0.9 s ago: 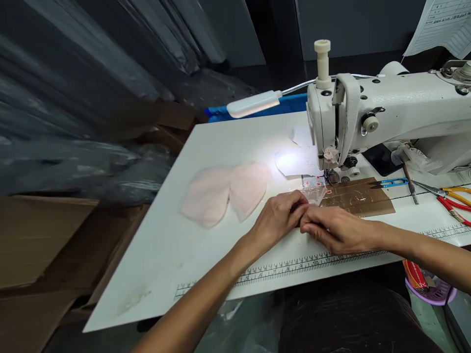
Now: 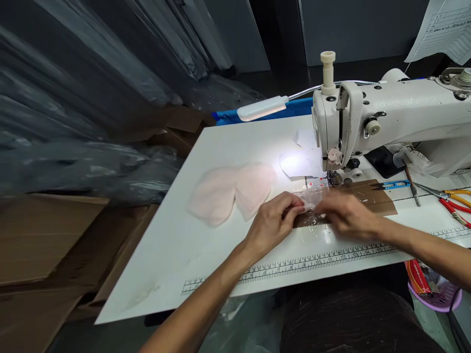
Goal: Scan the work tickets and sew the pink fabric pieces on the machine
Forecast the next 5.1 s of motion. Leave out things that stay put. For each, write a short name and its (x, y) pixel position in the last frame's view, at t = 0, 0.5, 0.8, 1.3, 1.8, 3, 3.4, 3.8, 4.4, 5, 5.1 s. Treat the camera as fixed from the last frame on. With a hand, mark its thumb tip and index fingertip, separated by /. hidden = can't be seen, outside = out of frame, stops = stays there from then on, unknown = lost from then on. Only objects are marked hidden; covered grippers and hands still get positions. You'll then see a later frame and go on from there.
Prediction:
sheer pale fabric piece: (311, 199) (331, 203) (326, 202) (323, 202) (324, 202) (313, 200) (314, 203) (314, 201) stops
left hand: (298, 205)/(300, 211) (332, 220)/(329, 210) (325, 208)/(318, 206) (317, 194)/(312, 199) (323, 209)/(324, 190) (335, 224)/(336, 225) (314, 174)/(311, 173) (311, 165)/(315, 162) (322, 223)/(322, 224) stops
right hand: (322, 209)/(317, 217) (336, 186)/(332, 194) (372, 163)/(369, 168) (327, 212)/(330, 200) (335, 189)/(335, 195) (338, 198)/(325, 194) stops

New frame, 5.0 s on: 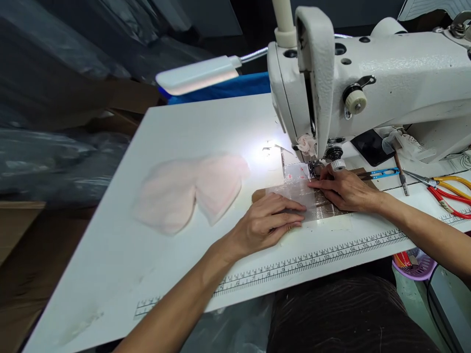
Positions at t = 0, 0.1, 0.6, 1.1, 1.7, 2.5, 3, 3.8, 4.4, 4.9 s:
sheer pale fabric piece: (298, 197) (298, 198) (298, 194) (305, 196) (307, 198) stops
left hand: (301, 220)/(304, 220) (301, 221)/(305, 222) (301, 222)/(304, 221) (300, 192)/(301, 184) (306, 184)/(309, 172) (306, 189)/(309, 174) (305, 191)/(310, 176) (308, 189)/(309, 176) (307, 197)/(309, 185) (309, 196)/(310, 181)
right hand: (322, 190)/(306, 187) (322, 189)/(306, 186) (325, 200)/(309, 201) (325, 200)/(309, 201) (325, 197)/(310, 197) (324, 196)/(307, 194) (323, 197)/(307, 197) (324, 196)/(309, 194) (325, 196)/(311, 196) (324, 195)/(310, 192)

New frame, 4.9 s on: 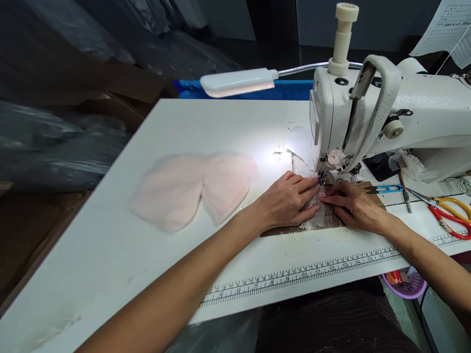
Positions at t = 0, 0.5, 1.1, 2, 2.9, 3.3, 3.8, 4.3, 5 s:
sheer pale fabric piece: (316, 208) (316, 198) (312, 184) (316, 190) (317, 187) stops
left hand: (318, 205)/(319, 190) (319, 197)/(317, 181) (311, 180)/(313, 171) (315, 195)/(316, 199) (320, 197)/(321, 200) (322, 202)/(321, 204) (322, 202)/(320, 204) (321, 202)/(319, 205) (321, 208)/(319, 208)
right hand: (333, 205)/(319, 201) (330, 198)/(315, 192) (343, 189)/(330, 192) (338, 200)/(321, 197) (343, 192)/(327, 189) (338, 197)/(322, 190) (337, 197)/(321, 189) (338, 198)/(319, 195) (336, 201)/(319, 199)

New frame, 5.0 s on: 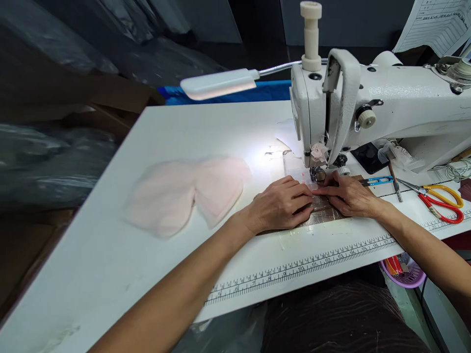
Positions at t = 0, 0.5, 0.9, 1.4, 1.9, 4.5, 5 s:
sheer pale fabric piece: (306, 182) (301, 177) (299, 175) (297, 170) (296, 164) (286, 162) (290, 168)
left hand: (313, 204)/(312, 204) (311, 206)/(312, 199) (311, 205)/(311, 194) (309, 204)/(312, 187) (310, 201)/(309, 180) (273, 159)/(279, 150) (279, 167)/(280, 154)
right hand: (328, 196)/(312, 196) (324, 193)/(312, 188) (324, 195)/(312, 191) (324, 193)/(311, 188) (332, 171)/(332, 184) unknown

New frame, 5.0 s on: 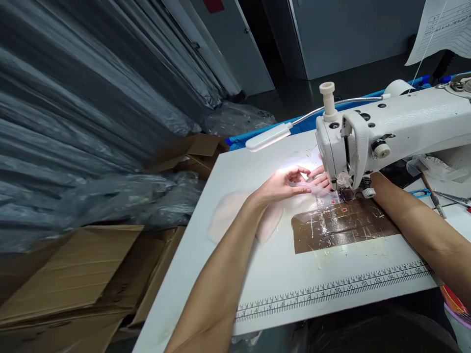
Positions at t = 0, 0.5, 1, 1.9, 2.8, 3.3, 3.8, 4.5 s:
sheer pale fabric piece: (319, 188) (325, 192) (328, 196) stops
blue thread snips: (418, 193) (410, 195) (403, 196) (342, 204) (335, 208) (338, 201) (336, 207) (335, 208)
left hand: (311, 189)/(311, 176) (317, 192)/(317, 175) (319, 192)/(319, 177) (333, 217)/(333, 190) (330, 214)/(330, 189) (329, 210)/(325, 186) stops

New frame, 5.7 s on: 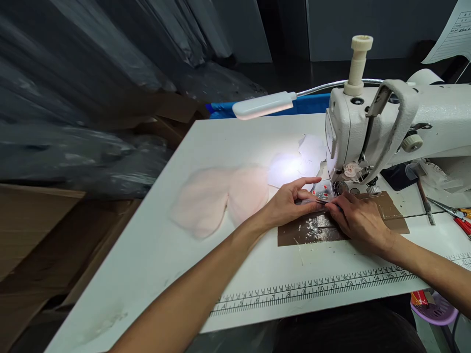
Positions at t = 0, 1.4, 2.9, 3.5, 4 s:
blue thread snips: (327, 203) (387, 217) (387, 217) (387, 217) hidden
tied bundle of white sheer fabric: hidden (430, 168) (338, 258) (400, 266) (410, 219)
right hand: (328, 204)/(332, 206) (417, 174)/(417, 161) (345, 290)/(340, 220) (395, 242)/(379, 232) (418, 209)/(407, 203)

